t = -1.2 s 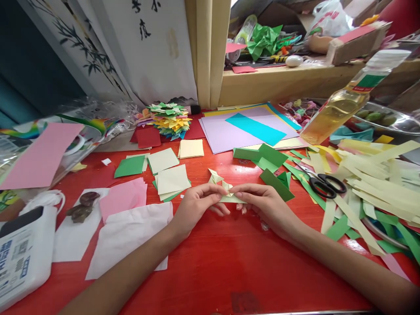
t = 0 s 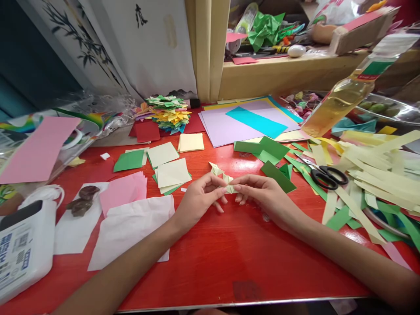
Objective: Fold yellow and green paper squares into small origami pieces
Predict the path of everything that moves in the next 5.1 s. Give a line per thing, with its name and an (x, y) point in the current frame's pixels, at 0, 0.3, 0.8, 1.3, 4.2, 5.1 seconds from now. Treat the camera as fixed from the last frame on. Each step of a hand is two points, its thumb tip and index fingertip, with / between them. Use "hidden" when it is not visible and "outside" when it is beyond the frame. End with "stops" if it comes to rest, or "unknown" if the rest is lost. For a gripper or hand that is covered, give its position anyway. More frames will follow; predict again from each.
pale yellow origami piece: (228, 188) (229, 189) (229, 192) (230, 199) (229, 194) (220, 221)
left hand: (229, 188)/(227, 188) (230, 188)/(227, 190) (229, 190)/(226, 193) (232, 196)/(226, 198) (229, 199)/(232, 204) (221, 178)/(220, 179)
right hand: (236, 186)/(232, 188) (235, 187)/(233, 189) (236, 188)/(234, 191) (234, 195)/(232, 197) (288, 249)/(282, 261) (224, 176)/(224, 187)

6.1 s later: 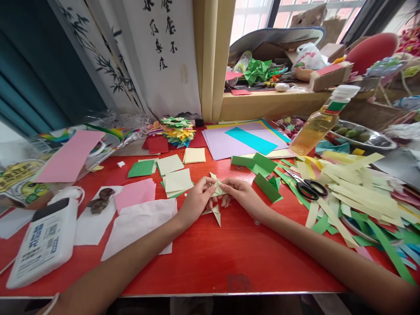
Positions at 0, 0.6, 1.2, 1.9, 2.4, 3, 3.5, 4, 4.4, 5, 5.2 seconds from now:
left hand: (216, 186)/(217, 186) (217, 189)/(214, 195) (220, 190)/(221, 183) (220, 193)/(225, 177) (219, 192)/(225, 180) (218, 187)/(219, 186) (215, 183)/(220, 186) (216, 185)/(221, 184) (212, 184)/(221, 181) (214, 186)/(218, 177) (215, 186)/(218, 175)
right hand: (219, 184)/(218, 192) (224, 180)/(225, 182) (220, 186)/(220, 190) (222, 186)/(224, 196) (223, 189)/(218, 193) (219, 194)/(213, 194) (222, 188)/(219, 198) (220, 191)/(218, 200) (222, 189)/(216, 198) (221, 189)/(217, 196) (223, 187)/(220, 197)

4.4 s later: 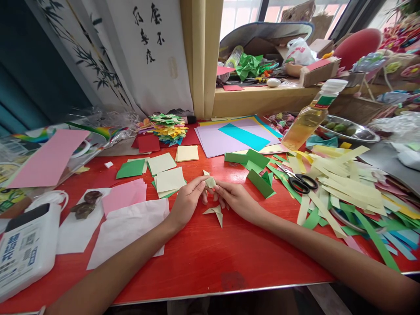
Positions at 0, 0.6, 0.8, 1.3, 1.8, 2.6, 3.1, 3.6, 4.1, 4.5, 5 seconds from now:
pale yellow origami piece: (210, 182) (212, 181) (212, 181) (213, 181) (213, 181) (212, 181) (210, 190) (210, 187) (212, 184) (215, 177) (210, 167)
left hand: (206, 181)/(215, 178) (208, 183)/(212, 174) (209, 184)/(212, 172) (207, 185)/(213, 170) (207, 186)/(215, 173) (208, 181)/(210, 190) (209, 183)/(207, 196) (214, 188)/(207, 196) (209, 184)/(215, 192) (202, 180)/(207, 174) (197, 178)/(202, 177)
right hand: (216, 186)/(211, 195) (215, 186)/(211, 193) (216, 185)/(214, 195) (217, 184)/(215, 195) (216, 183)/(214, 192) (218, 184)/(216, 193) (212, 192)/(215, 202) (214, 189)/(218, 200) (216, 184)/(220, 197) (223, 178)/(221, 188) (228, 172)/(228, 190)

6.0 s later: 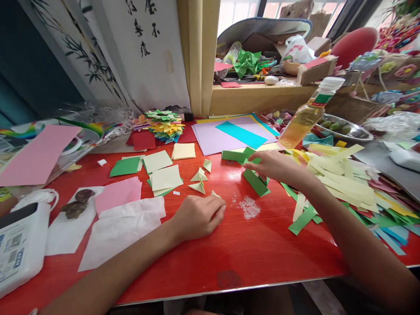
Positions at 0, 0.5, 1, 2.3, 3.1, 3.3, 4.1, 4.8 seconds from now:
green paper square: (256, 183) (224, 204) (215, 185) (210, 177) (210, 191) (216, 193) (218, 195) (219, 194)
green paper square: (249, 154) (249, 154) (253, 162) (245, 176) stops
left hand: (221, 209)/(224, 209) (222, 203)/(216, 199) (209, 185)/(209, 193) (208, 182)/(207, 179) (202, 180)/(200, 183) (206, 187)/(209, 188) (211, 194)/(217, 189) (212, 195)/(218, 189)
right hand: (245, 165)/(250, 168) (225, 188)/(218, 194) (250, 151)/(244, 146) (219, 173)/(213, 171) (219, 178)/(217, 186) (221, 175)/(220, 185) (219, 178)/(216, 185) (219, 179)/(216, 184)

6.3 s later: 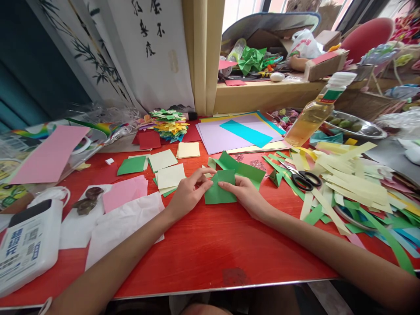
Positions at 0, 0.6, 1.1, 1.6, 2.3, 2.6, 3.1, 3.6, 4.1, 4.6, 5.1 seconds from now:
green paper square: (220, 188) (219, 198) (225, 185) (221, 195) (215, 196) (214, 195) (212, 197) stops
left hand: (212, 182)/(217, 173) (215, 182)/(212, 189) (214, 184)/(211, 190) (214, 180)/(211, 188) (212, 180)/(210, 186) (211, 179)/(211, 185) (212, 180)/(212, 185) stops
right hand: (220, 182)/(218, 186) (216, 191)/(216, 195) (223, 180)/(221, 182) (223, 180)/(217, 172) (225, 178)/(214, 176) (222, 180)/(213, 174) (219, 186)/(208, 189) (218, 186)/(208, 190) (218, 188)/(208, 191) (218, 188)/(208, 191) (216, 190)/(210, 196)

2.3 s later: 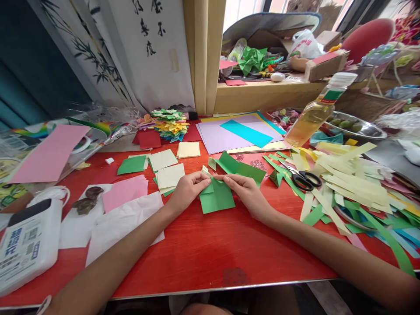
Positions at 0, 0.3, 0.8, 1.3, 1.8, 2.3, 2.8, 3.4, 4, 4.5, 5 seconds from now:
green paper square: (216, 196) (215, 195) (213, 197) (214, 198) (214, 199) (214, 198) (214, 200) (214, 205) (215, 207) (216, 207) (216, 195)
right hand: (226, 178)/(214, 175) (223, 180)/(213, 174) (220, 186)/(209, 189) (218, 186)/(209, 190) (218, 188)/(209, 190) (218, 188)/(209, 191) (217, 190)/(211, 196) (215, 194)/(217, 204) (216, 189)/(219, 203) (217, 187)/(222, 201) (222, 180)/(222, 190)

